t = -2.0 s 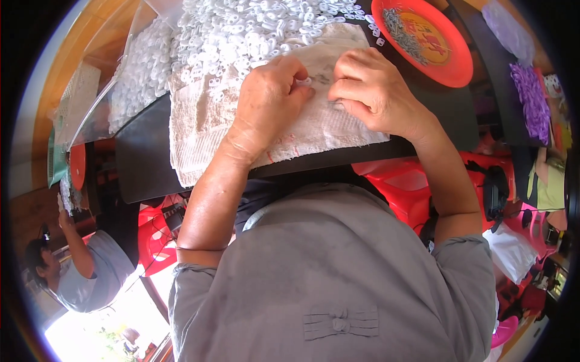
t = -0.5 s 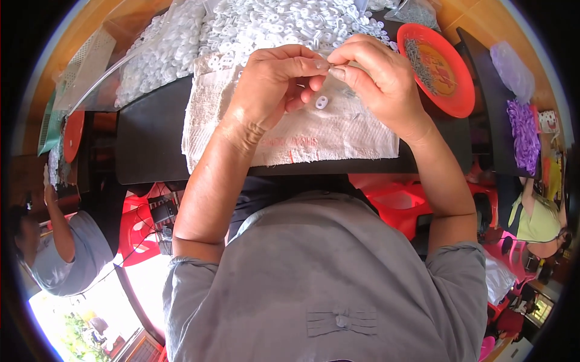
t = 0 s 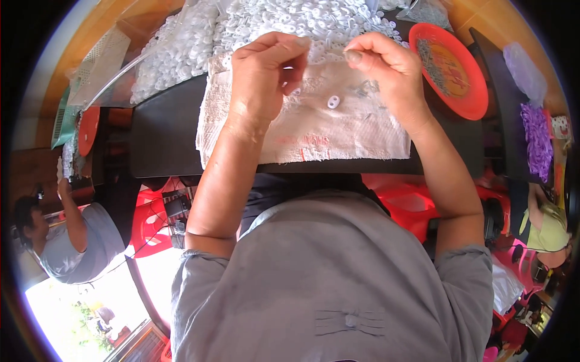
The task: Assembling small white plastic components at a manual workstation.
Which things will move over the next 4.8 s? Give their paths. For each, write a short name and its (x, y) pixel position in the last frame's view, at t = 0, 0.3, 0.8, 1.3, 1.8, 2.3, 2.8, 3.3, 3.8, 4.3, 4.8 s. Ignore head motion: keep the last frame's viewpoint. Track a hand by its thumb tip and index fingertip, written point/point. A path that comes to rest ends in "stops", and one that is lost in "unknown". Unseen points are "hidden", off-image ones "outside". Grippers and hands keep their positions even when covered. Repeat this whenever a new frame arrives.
white plastic ring piece: hidden (291, 89) (301, 82) (312, 74) (324, 67) (333, 72) (330, 72) (332, 76) (334, 79) (329, 77) (327, 78)
small metal pin: (345, 53) (352, 56) (338, 71) (340, 74) (337, 71) (340, 73) (339, 71) (339, 75) (337, 76) (336, 76) (330, 78)
left hand: (304, 43)/(305, 50) (296, 76)/(292, 72) (293, 95)/(289, 86) (280, 98)/(279, 93) (319, 69)/(322, 70) (332, 75)/(333, 77) (327, 74)/(329, 77) (331, 78)/(329, 79) (333, 84)/(330, 85) (329, 80)/(327, 81) (327, 79)/(327, 81)
right hand: (351, 58)/(348, 54) (359, 61)/(356, 58) (346, 74)/(347, 72) (350, 76)/(350, 73) (348, 74)/(344, 71) (349, 75)/(348, 71) (349, 72)/(347, 69) (348, 76)/(346, 71) (350, 76)/(345, 72) (348, 75)/(342, 72) (344, 82)/(338, 78)

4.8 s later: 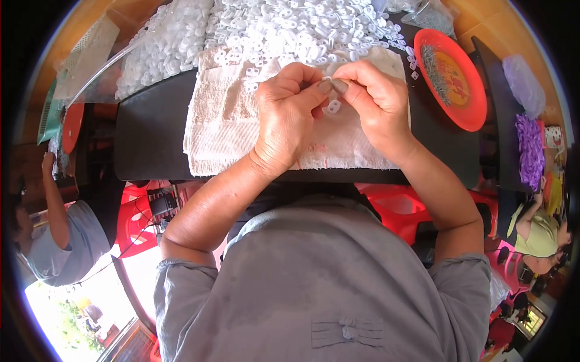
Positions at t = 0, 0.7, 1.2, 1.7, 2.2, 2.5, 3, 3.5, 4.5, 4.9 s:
white oval plastic piece with two holes: (333, 107) (333, 107) (333, 107) (334, 107) (351, 67) (351, 69) (348, 70) (346, 71) (353, 69) (345, 70)
white plastic ring piece: (327, 81) (332, 77) (325, 81) (310, 65) (319, 68) (329, 73) (330, 72) (334, 74) (340, 85) (343, 84)
left hand: (328, 81)/(328, 84) (330, 80)/(327, 77) (326, 81)/(326, 83) (306, 64)/(307, 68) (316, 69)/(316, 70) (327, 74)/(326, 75) (331, 73)/(328, 75) (335, 76)/(333, 78) (337, 87)/(336, 89) (344, 87)/(341, 88)
right hand: (346, 86)/(340, 81) (351, 78)/(346, 76) (342, 84)/(339, 80) (352, 100)/(347, 99) (351, 69)/(347, 69) (359, 65)/(350, 69) (356, 68)/(347, 70) (351, 70)/(345, 74) (358, 64)/(352, 70) (351, 65)/(343, 71)

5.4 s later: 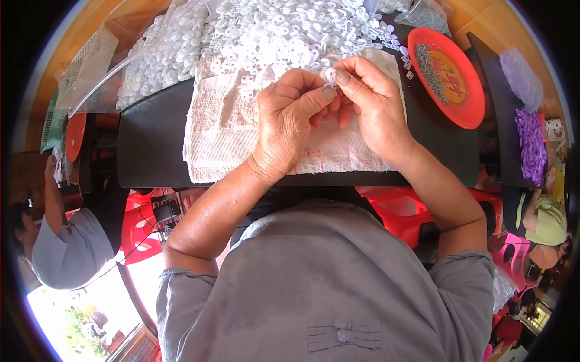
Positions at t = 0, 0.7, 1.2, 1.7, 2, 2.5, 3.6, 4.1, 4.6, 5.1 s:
white oval plastic piece with two holes: (331, 76) (345, 72) (337, 76) (332, 78) (332, 77) (327, 79) (340, 74) (340, 78) (330, 125) (327, 131)
white plastic ring piece: (330, 88) (327, 83) (326, 84) (328, 86) (323, 82) (321, 83) hidden (312, 103) (317, 99) (322, 94)
left hand: (331, 90)/(329, 95) (327, 86)/(324, 87) (326, 86)/(324, 87) (329, 87)/(326, 88) (325, 83)/(320, 85) (323, 81)/(320, 85) (326, 105)/(315, 95) (313, 108)/(312, 97) (310, 108)/(309, 101) (321, 96)/(320, 82)
right hand: (337, 73)/(329, 78) (350, 66)/(344, 74) (343, 72)/(339, 79) (337, 77)/(333, 82) (339, 75)/(333, 84) (334, 77)/(330, 87) (344, 71)/(347, 78) (344, 75)/(345, 82) (338, 119)/(340, 116) (338, 93)/(337, 91)

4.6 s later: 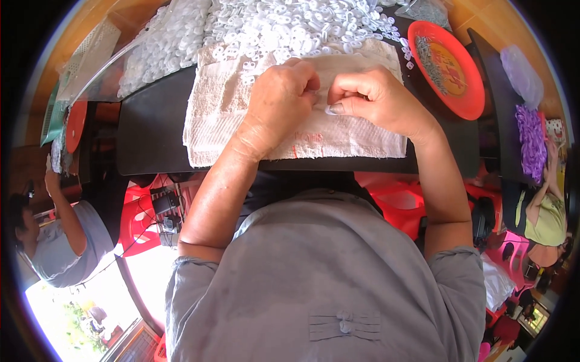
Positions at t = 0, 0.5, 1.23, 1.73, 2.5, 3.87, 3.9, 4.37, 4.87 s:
white oval plastic piece with two holes: (331, 110) (328, 116) (328, 116) (328, 116) hidden (322, 59) (323, 58) (317, 58) (317, 60)
white plastic ring piece: (318, 85) (323, 80) (325, 76) (314, 61) hidden (315, 61) stops
left hand: (311, 95)/(310, 87) (322, 82)/(321, 68) (326, 78)/(325, 80) (314, 61)/(313, 64) unknown
right hand: (338, 105)/(340, 102) (339, 79)/(338, 78) (337, 76)/(339, 77) (339, 71)/(339, 69) (330, 120)/(334, 113) (324, 55)/(323, 64) (324, 54)/(324, 64) (317, 58)/(320, 69) (318, 56)/(321, 72)

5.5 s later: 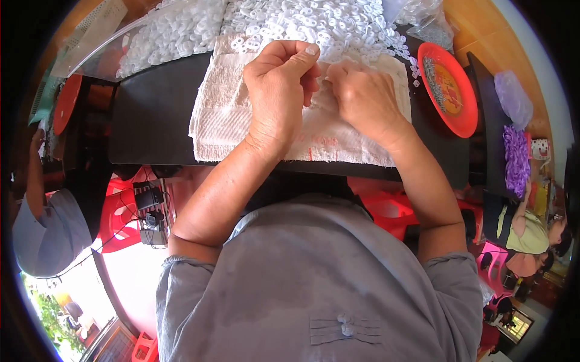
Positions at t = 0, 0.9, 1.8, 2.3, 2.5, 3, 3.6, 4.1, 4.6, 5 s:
white oval plastic piece with two holes: (346, 69) (352, 72) (350, 82) hidden hidden hidden hidden hidden hidden hidden
white oval plastic piece with two holes: hidden hidden hidden (283, 93) (283, 93) (303, 78) hidden hidden (326, 111) (326, 111)
small metal pin: hidden hidden hidden hidden hidden hidden hidden (375, 66) (358, 70) (359, 71)
left hand: (311, 48)/(315, 54) (347, 80)/(349, 60) (359, 91)/(349, 76) outside (283, 67)/(277, 61) (302, 79)/(300, 76) (351, 95)/(354, 90) (359, 89)/(359, 89) (351, 63)/(354, 66) (350, 68)/(354, 69)
right hand: (335, 82)/(340, 82) (356, 69)/(357, 79) (361, 71)/(350, 81) (371, 99)/(375, 94) (365, 91)/(368, 86) (368, 84)/(369, 79) (375, 70)/(376, 65) (385, 65)/(388, 64) (367, 74)/(372, 73) (370, 72)/(368, 66)

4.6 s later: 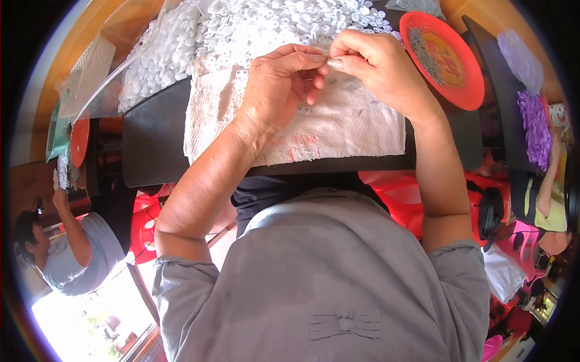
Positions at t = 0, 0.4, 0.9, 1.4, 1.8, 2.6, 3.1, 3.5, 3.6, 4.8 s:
small metal pin: (327, 61) (328, 62) (338, 59) (327, 58) (332, 44) (331, 53) (328, 49) (339, 43) (330, 47) (324, 59)
left hand: (316, 56)/(322, 58) (318, 60)/(324, 61) (326, 62)/(332, 67) (317, 59)/(325, 70) (320, 59)/(326, 66) (327, 69)/(328, 67) (322, 66)/(326, 74) (331, 74)/(329, 65) (333, 70)/(327, 65) (319, 76)/(312, 71)
right hand: (339, 62)/(344, 60) (339, 60)/(334, 54) (350, 55)/(347, 51) (341, 55)/(338, 50) (342, 45)/(342, 48) (336, 55)/(339, 63) (336, 49)/(339, 56) (345, 43)/(344, 50) (337, 47)/(338, 57) (328, 55)/(328, 64)

